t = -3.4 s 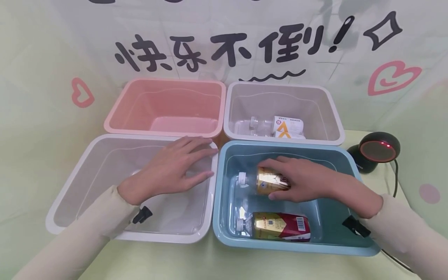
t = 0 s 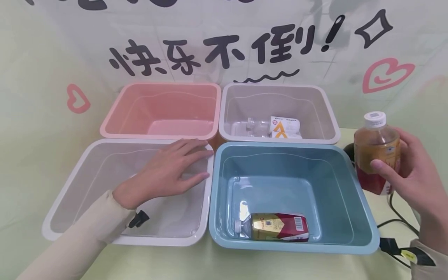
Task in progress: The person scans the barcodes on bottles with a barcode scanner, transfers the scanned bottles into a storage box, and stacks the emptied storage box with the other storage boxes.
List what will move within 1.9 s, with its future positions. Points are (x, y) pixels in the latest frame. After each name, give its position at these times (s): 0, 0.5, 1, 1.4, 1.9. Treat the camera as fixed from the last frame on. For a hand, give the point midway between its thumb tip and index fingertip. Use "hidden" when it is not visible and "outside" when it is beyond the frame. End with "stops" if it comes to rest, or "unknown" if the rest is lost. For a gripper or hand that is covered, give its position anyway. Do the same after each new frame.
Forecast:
right hand: (370, 147) (376, 147) (383, 150) (381, 151) (376, 150)

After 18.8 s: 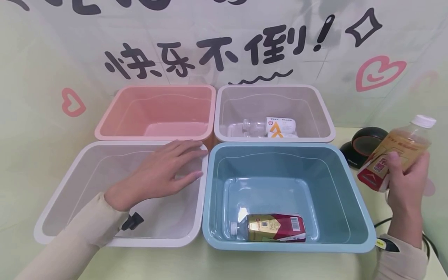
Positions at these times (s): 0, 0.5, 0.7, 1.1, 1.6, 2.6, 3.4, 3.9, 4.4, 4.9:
tea bottle with gold and red label and white cap: (394, 156) (389, 154) (388, 154) (386, 153) (384, 152) (388, 151) (386, 145) (371, 130) (351, 118) (315, 104)
right hand: (389, 145) (387, 146) (386, 146) (382, 145) (381, 146) (386, 145) (383, 139) (365, 124) (342, 108) (306, 96)

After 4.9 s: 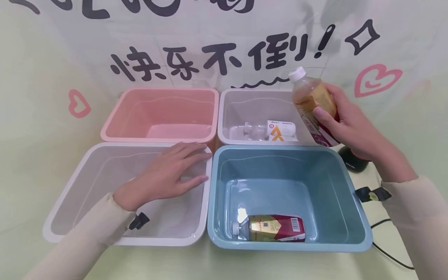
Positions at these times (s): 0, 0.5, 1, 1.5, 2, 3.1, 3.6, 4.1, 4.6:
tea bottle with gold and red label and white cap: (316, 109) (281, 101) (243, 94) (211, 91) (186, 94) (171, 135) stops
right hand: (308, 102) (272, 94) (235, 87) (202, 85) (179, 92) (171, 101) (197, 128) (220, 150) (234, 175)

